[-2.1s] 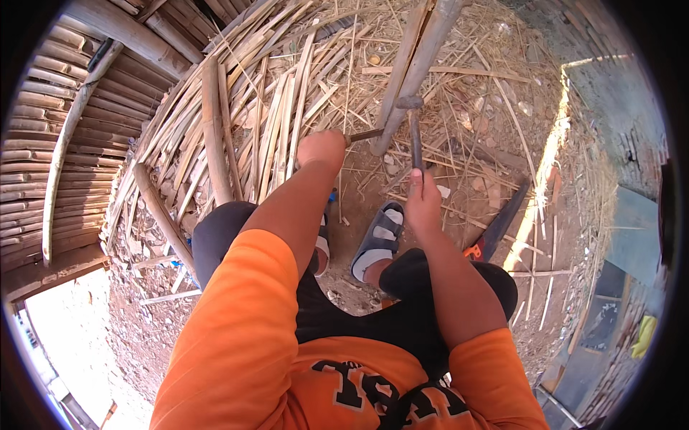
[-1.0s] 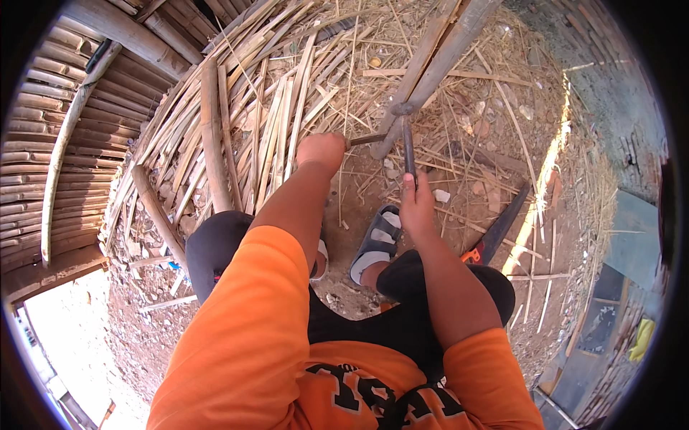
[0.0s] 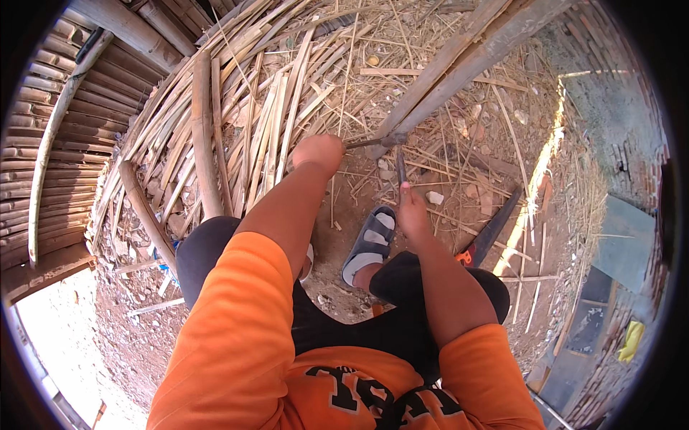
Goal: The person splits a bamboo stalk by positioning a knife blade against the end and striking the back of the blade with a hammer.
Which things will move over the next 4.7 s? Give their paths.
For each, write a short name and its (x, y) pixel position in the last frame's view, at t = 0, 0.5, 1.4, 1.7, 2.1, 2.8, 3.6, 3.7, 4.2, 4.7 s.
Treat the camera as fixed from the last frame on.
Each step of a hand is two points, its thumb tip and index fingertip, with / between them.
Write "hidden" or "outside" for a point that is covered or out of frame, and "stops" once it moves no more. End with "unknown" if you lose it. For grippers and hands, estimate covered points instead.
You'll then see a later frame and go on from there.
hammer: (401, 164) (411, 138) (374, 164) (379, 167) (374, 166) (413, 153) (422, 134) (441, 127) (410, 152) (439, 128)
large knife with wooden handle: (358, 144) (359, 143) (340, 152) (342, 152) (341, 155) (342, 152) stops
split bamboo stalk: (452, 71) (449, 70) (425, 72) (423, 75) (422, 77) (407, 73) stops
left hand: (331, 150)/(331, 150) (329, 151)/(331, 152) (319, 157)/(320, 158) (317, 162)/(321, 159) (319, 160)/(320, 159) (314, 160)/(317, 158) (313, 161)/(316, 159) (315, 161)/(318, 159) stops
right hand: (403, 183)/(395, 200) (408, 166)/(398, 179) (381, 181)/(384, 193) (381, 183)/(385, 194) (379, 183)/(383, 197) (421, 166)/(420, 180) (426, 153)/(420, 164) (433, 153)/(422, 162) (419, 160)/(420, 167) (439, 149)/(427, 161)

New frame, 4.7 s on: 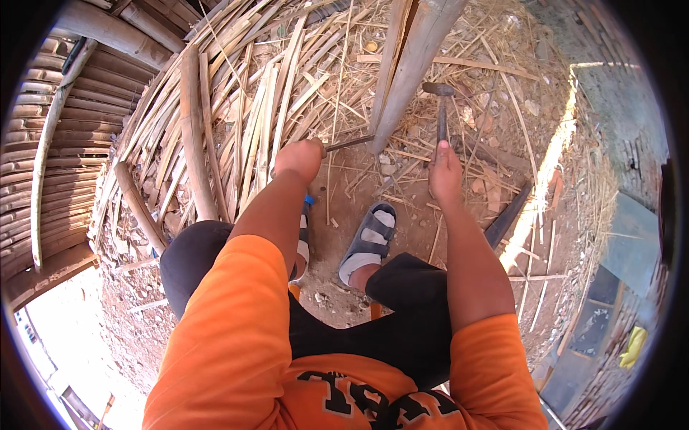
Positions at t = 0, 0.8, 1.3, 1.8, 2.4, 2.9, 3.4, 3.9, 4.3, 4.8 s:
hammer: (442, 120) (444, 127) (413, 141) (447, 118) (412, 137) (451, 120) (476, 132) (407, 130) (402, 137) (399, 147)
large knife with wooden handle: (340, 145) (340, 146) (343, 148) (341, 148) (340, 149) (341, 148) (356, 139) (355, 142) stops
split bamboo stalk: (407, 59) (404, 60) (400, 55) (398, 58) (391, 57) (381, 60) (401, 60) (397, 52) (411, 58) (410, 57)
right hand: (442, 144)/(430, 156) (429, 150)/(423, 162) (422, 158)/(420, 172) (444, 141)/(430, 152) (422, 154)/(419, 171) (438, 146)/(426, 159) (474, 151)/(463, 170) (411, 168)/(404, 179) (397, 171)/(395, 184) (393, 173)/(392, 185)

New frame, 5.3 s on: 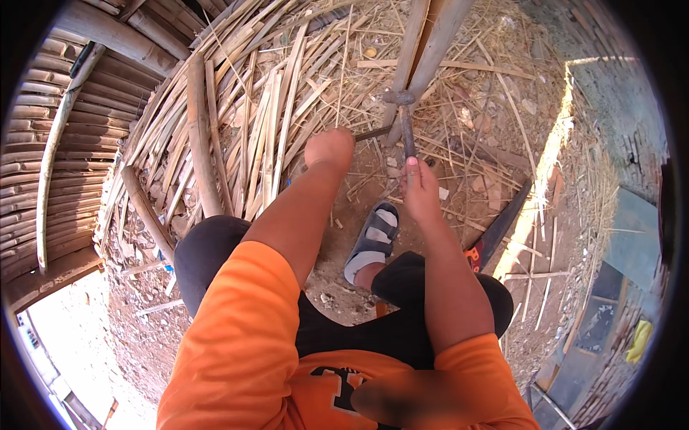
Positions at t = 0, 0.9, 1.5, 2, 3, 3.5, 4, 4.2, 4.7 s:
hammer: (408, 133) (459, 55) (421, 103) (423, 142) (382, 167) (402, 140) (419, 149) (381, 167) (407, 142)
large knife with wooden handle: (367, 134) (371, 153) (367, 150) (363, 151) (354, 157) stops
split bamboo stalk: (422, 56) (478, 134) (478, 80) (451, 68) (423, 71) (411, 71) (437, 75) (429, 72) (427, 69)
left hand: (340, 146)/(338, 145) (349, 158)/(348, 155) (342, 164)/(335, 161) (334, 171)/(329, 167) (329, 175)/(326, 171) stops
right hand: (409, 161)/(403, 175) (477, 82)/(489, 88) (434, 136)/(437, 151) (412, 170)/(410, 177) (389, 186)/(395, 195) (400, 166)/(403, 177) (409, 170)/(408, 181) (387, 186)/(392, 196) (403, 167)/(404, 177)

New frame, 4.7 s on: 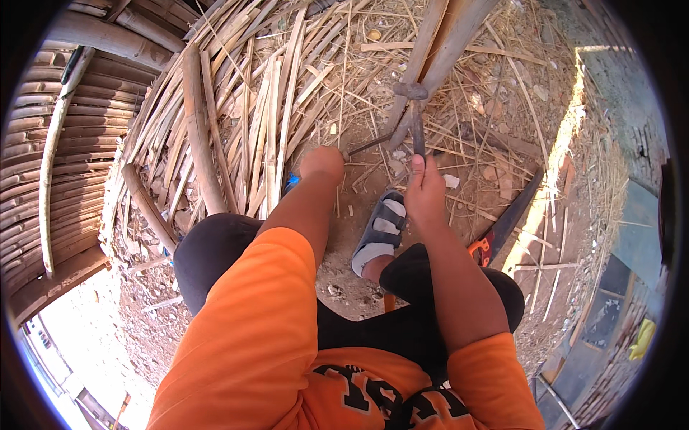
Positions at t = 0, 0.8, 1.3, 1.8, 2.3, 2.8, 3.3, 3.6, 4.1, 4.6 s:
hammer: (417, 129) (421, 123) (404, 155) (385, 160) (400, 133) (458, 131) (435, 128) (418, 165) (426, 135) (452, 109)
split bamboo stalk: (436, 52) (436, 49) (428, 55) (419, 57) (424, 57) (405, 57) (398, 62) (405, 62) (412, 62) (378, 61)
right hand: (413, 156)/(414, 166) (413, 153)/(414, 168) (402, 176)/(407, 187) (391, 175)/(400, 184) (401, 158)/(406, 170) (473, 144)/(475, 173) (438, 146)/(441, 160) (431, 172)/(437, 182) (434, 153)/(439, 164) (452, 130)/(449, 145)

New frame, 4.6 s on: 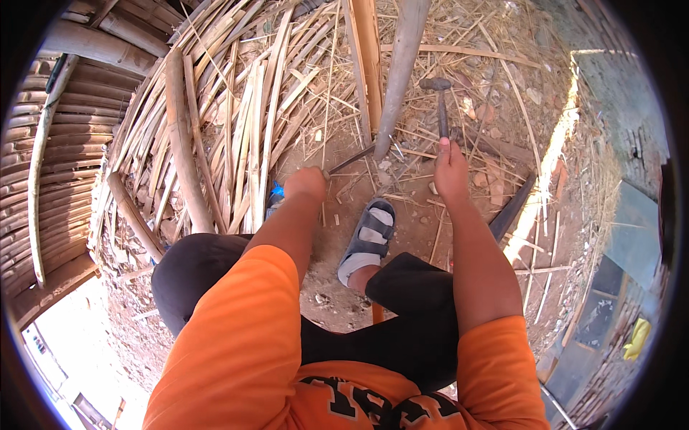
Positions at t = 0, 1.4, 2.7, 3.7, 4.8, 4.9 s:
hammer: (442, 116) (562, 190) (594, 224) (602, 233) stops
large knife with wooden handle: (346, 163) (325, 44) (336, 126) (317, 143) (342, 137) (331, 147)
split bamboo stalk: (366, 64) (351, 47) (351, 47) (373, 60) (447, 50) (448, 47)
left hand: (316, 181)/(315, 181) (297, 127)/(270, 115) (310, 159)/(303, 150) (285, 171)/(284, 162) (304, 166)/(294, 159) (295, 173)/(286, 165)
right hand: (442, 139)/(439, 153) (562, 192)/(530, 202) (585, 238)/(563, 245) (594, 248)/(572, 255) unknown

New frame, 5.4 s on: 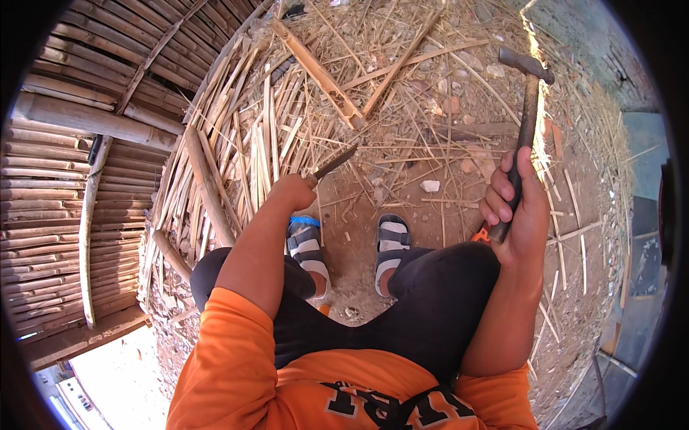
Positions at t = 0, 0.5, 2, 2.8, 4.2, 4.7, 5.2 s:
hammer: (526, 129) (525, 126) (503, 133) (477, 114) hidden hidden outside
large knife with wooden handle: (329, 166) (319, 146) (304, 155) (304, 155) (304, 155) (304, 155) (321, 157)
split bamboo stalk: (318, 74) (315, 69) (286, 64) stops
whole round bamboo stalk: (207, 189) (207, 189) (207, 189) (212, 195) outside (406, 37) (444, 28)
left hand: (317, 196)/(300, 193) (313, 178)/(297, 177) unknown
right hand: (529, 149)/(509, 164) (528, 147)/(507, 163) (503, 149)/(493, 169) (475, 133)/(472, 157) unknown

